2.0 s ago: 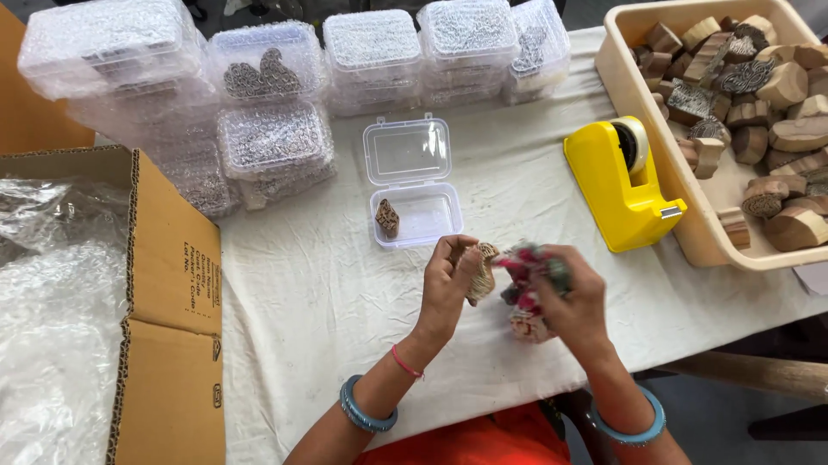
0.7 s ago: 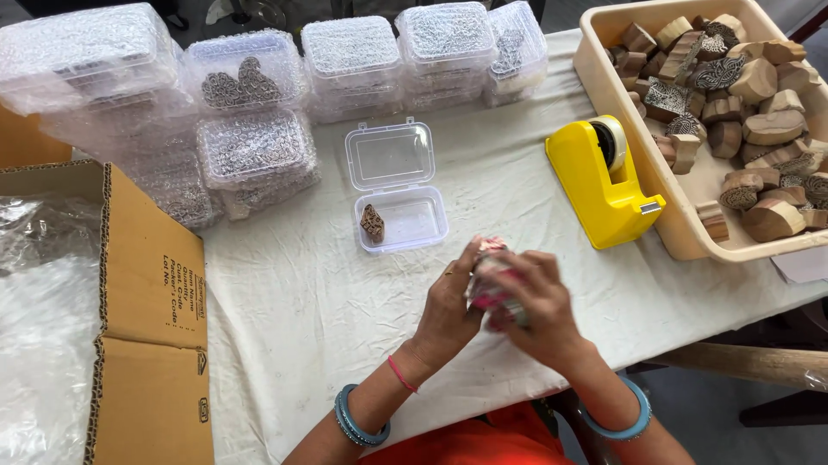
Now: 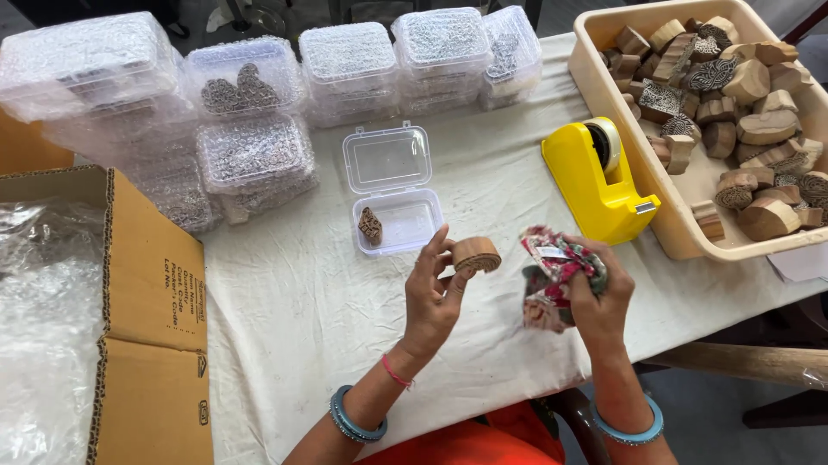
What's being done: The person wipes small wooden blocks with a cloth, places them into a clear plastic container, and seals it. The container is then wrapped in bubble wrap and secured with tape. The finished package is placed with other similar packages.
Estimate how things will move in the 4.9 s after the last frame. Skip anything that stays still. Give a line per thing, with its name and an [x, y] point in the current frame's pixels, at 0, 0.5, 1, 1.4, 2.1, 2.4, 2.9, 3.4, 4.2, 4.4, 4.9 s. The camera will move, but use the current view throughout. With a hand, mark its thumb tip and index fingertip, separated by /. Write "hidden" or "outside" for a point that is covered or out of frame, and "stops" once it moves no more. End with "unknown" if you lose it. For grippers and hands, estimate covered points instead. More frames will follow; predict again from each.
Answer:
paisley-shaped carved wooden block: [476, 256] [472, 248] [480, 269] [475, 264] [461, 246] [456, 257] [475, 261] [480, 266] [442, 249] [418, 223] [395, 217]
red and green floral cloth: [554, 276] [519, 294] [515, 271] [547, 287] [483, 296] [529, 270] [511, 288] [521, 296] [550, 238] stops
left hand: [471, 272]/[446, 226] [462, 266]/[455, 240] [470, 264]/[476, 250] [467, 264]/[466, 252] [452, 258]/[451, 249] [445, 250]/[447, 226] [488, 292]/[465, 227] [487, 296]/[481, 238] [434, 275]/[421, 229] [351, 248]/[340, 226] [375, 253]/[350, 222]
right hand: [572, 271]/[561, 243] [530, 276]/[519, 247] [526, 254]/[525, 221] [568, 302]/[546, 277] [484, 309]/[474, 277] [541, 273]/[537, 239] [520, 286]/[503, 250] [522, 308]/[504, 284] [448, 279]/[435, 219] [420, 247]/[408, 192] [403, 239]/[388, 200]

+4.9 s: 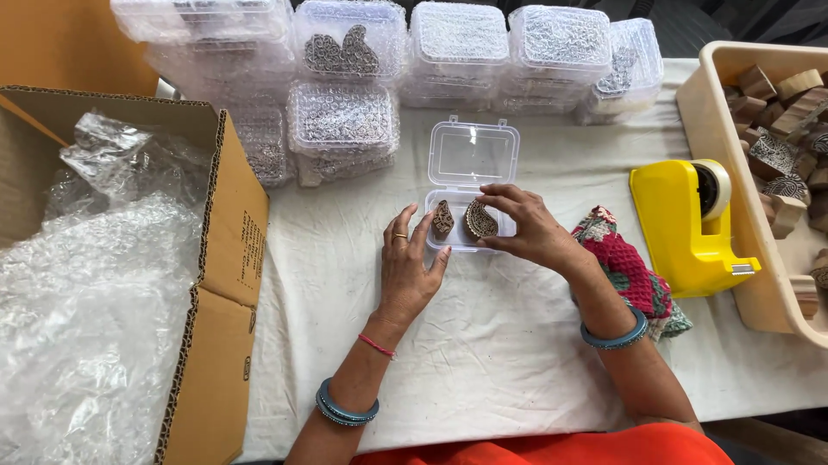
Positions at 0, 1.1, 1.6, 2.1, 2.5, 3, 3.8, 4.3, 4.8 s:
paisley-shaped carved wooden block: [480, 220] [474, 219] [463, 218] [451, 218] [447, 217] [452, 217] [450, 215] [443, 234] [459, 225]
small leaf-shaped carved wooden block: [442, 220] [440, 212] [443, 214] [488, 210] [479, 217] [477, 220] [477, 218] [467, 253] [496, 234]
clear plastic container with hinged lid: [470, 220] [470, 220] [470, 220] [470, 220] [470, 220] [470, 220] [466, 221] [462, 243] [471, 238]
left hand: [449, 250]/[431, 213] [449, 232]/[431, 210] [453, 234]/[437, 209] [462, 238]/[444, 203] [454, 238]/[434, 203] [458, 240]/[440, 205] [405, 201]/[403, 180] [396, 203]/[405, 175] [412, 210]/[417, 180]
right hand: [482, 244]/[477, 200] [475, 240]/[480, 214] [467, 215]/[473, 194] [484, 219]/[492, 197] [481, 236]/[480, 200] [479, 242]/[481, 208] [540, 158]/[531, 141] [503, 228]/[503, 204] [517, 245]/[509, 205]

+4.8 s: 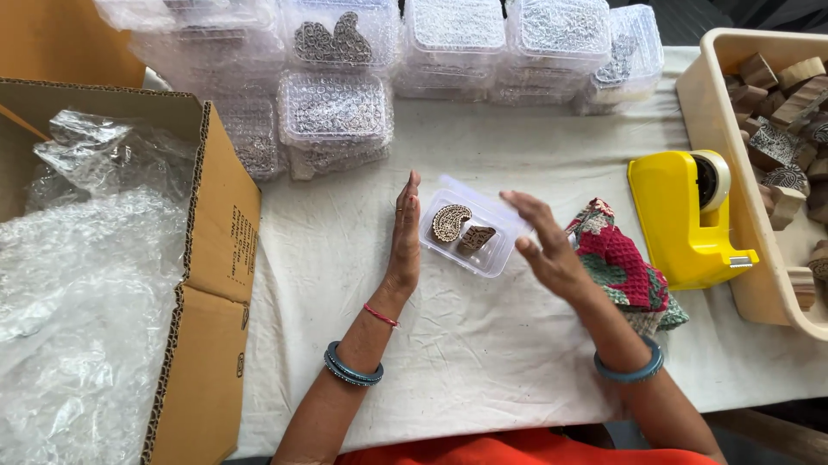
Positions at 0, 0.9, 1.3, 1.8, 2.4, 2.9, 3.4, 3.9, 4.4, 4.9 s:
small leaf-shaped carved wooden block: [476, 239] [476, 239] [476, 239] hidden hidden hidden hidden hidden hidden [494, 222]
clear plastic container with hinged lid: [468, 231] [482, 218] stops
left hand: [408, 203]/[414, 172] [465, 247]/[451, 197] [477, 265]/[458, 200] [505, 253]/[509, 209] [501, 253]/[504, 212] [507, 266]/[513, 209] [498, 244]/[509, 207] [494, 248]/[510, 209] [492, 248]/[512, 205] [460, 257]/[463, 225]
right hand: [513, 239]/[506, 198] [521, 240]/[514, 206] [519, 240]/[512, 213] [516, 242]/[510, 213] [513, 253]/[506, 214] [530, 249]/[516, 199] [517, 251]/[515, 204] [510, 254]/[513, 209] [511, 247]/[517, 210] [510, 245]/[518, 209]

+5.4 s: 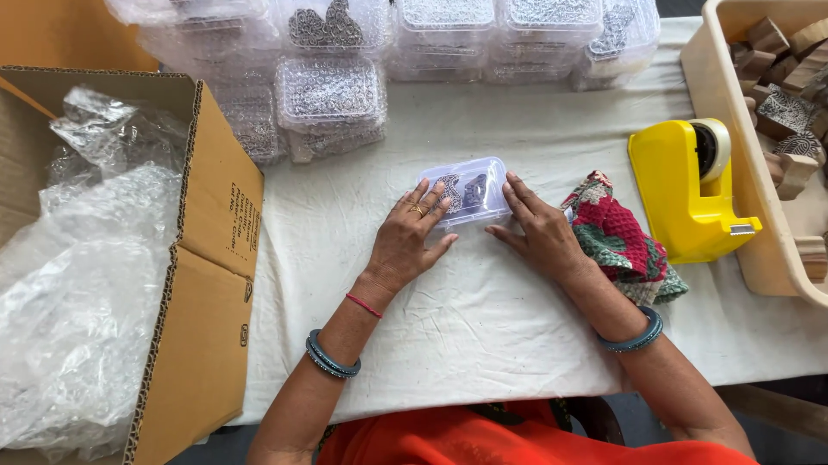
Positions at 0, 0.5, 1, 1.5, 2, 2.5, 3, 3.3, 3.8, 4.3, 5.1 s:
paisley-shaped carved wooden block: [446, 194] [446, 189] [451, 191] [463, 171] [465, 175] [461, 178] [466, 173] [469, 170] [474, 166] [478, 163] [469, 158]
small leaf-shaped carved wooden block: [475, 192] [474, 189] [479, 191] [493, 171] [492, 171] [488, 170] [493, 171] [495, 171] [499, 172] [501, 153] [493, 151]
red and green floral cloth: [621, 240] [621, 240] [621, 240] [621, 240] [570, 199] [535, 181] [500, 180] [516, 179] [528, 209] [489, 239] [632, 256]
clear plastic container with hinged lid: [464, 192] [463, 189] [468, 191] [480, 171] [480, 171] [476, 172] [470, 185] [477, 178] [484, 169] [491, 159] [487, 155]
left hand: [453, 238]/[447, 200] [443, 226]/[446, 198] [441, 224]/[418, 176] [457, 210]/[433, 160] [466, 214]/[429, 124] [466, 210]/[432, 133] [461, 211]/[442, 135] [455, 207]/[452, 138] [478, 204]/[457, 149] [457, 205]/[459, 143] [385, 361]/[381, 310]
right hand: [490, 229]/[506, 182] [487, 227]/[506, 183] [499, 218]/[514, 171] [516, 206]/[530, 169] [579, 199]/[574, 168] [536, 158]/[527, 143] [470, 143]/[471, 138] [517, 141]/[514, 137] [541, 174]/[542, 169] [489, 221]/[487, 205] [489, 194]/[491, 154]

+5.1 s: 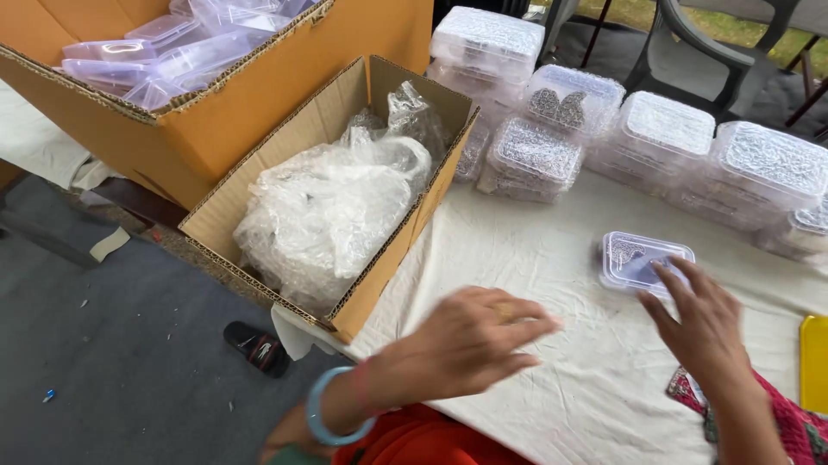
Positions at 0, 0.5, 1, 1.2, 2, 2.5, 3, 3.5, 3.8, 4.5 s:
sheet of bubble wrap: [356, 194] [356, 194] [453, 89] [528, 85] [631, 331] [660, 364] [589, 353] [609, 354] [655, 344] [619, 278]
left hand: [531, 364]/[554, 321] [429, 231]/[425, 201] [391, 195]/[401, 149] [373, 189]/[393, 151] [605, 411]/[658, 322] [560, 256]/[583, 244] [584, 267]/[568, 271] [567, 253]/[550, 261] [581, 252]/[567, 260] [566, 228]/[556, 204]
right hand: [642, 297]/[659, 265] [423, 174]/[432, 104] [553, 46]/[538, 57] [660, 54]/[647, 73] [706, 286]/[692, 286] [779, 322]/[780, 333] [683, 337]/[712, 308] [713, 369]/[719, 342] [769, 299]/[775, 296] [678, 229]/[699, 240]

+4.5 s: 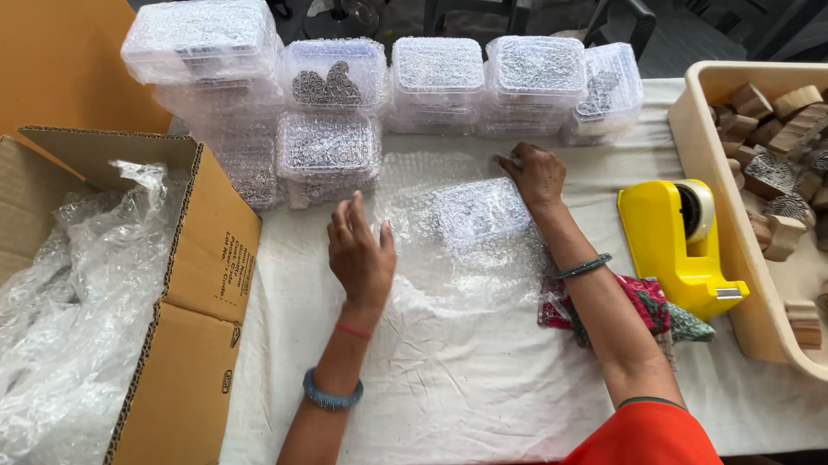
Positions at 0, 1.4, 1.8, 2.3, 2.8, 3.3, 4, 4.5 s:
clear plastic container with hinged lid: [481, 213] [468, 249] [474, 247] [475, 249] [466, 261] [467, 261] [467, 261] [473, 257]
sheet of bubble wrap: [463, 232] [471, 268] [474, 267] [467, 283] [471, 258] [464, 265] [459, 275] [473, 278]
left hand: [383, 221]/[361, 202] [450, 302]/[436, 202] [452, 300]/[434, 207] [454, 292]/[431, 197] [390, 207]/[401, 213] [381, 232]/[337, 198] [331, 278]/[324, 222] [469, 287]/[466, 249]
right hand: [493, 158]/[514, 159] [479, 285]/[480, 206] [495, 299]/[507, 206] [501, 290]/[520, 202] [529, 218]/[510, 227] [559, 237]/[575, 203] [558, 266]/[544, 261] [576, 260]/[558, 253]

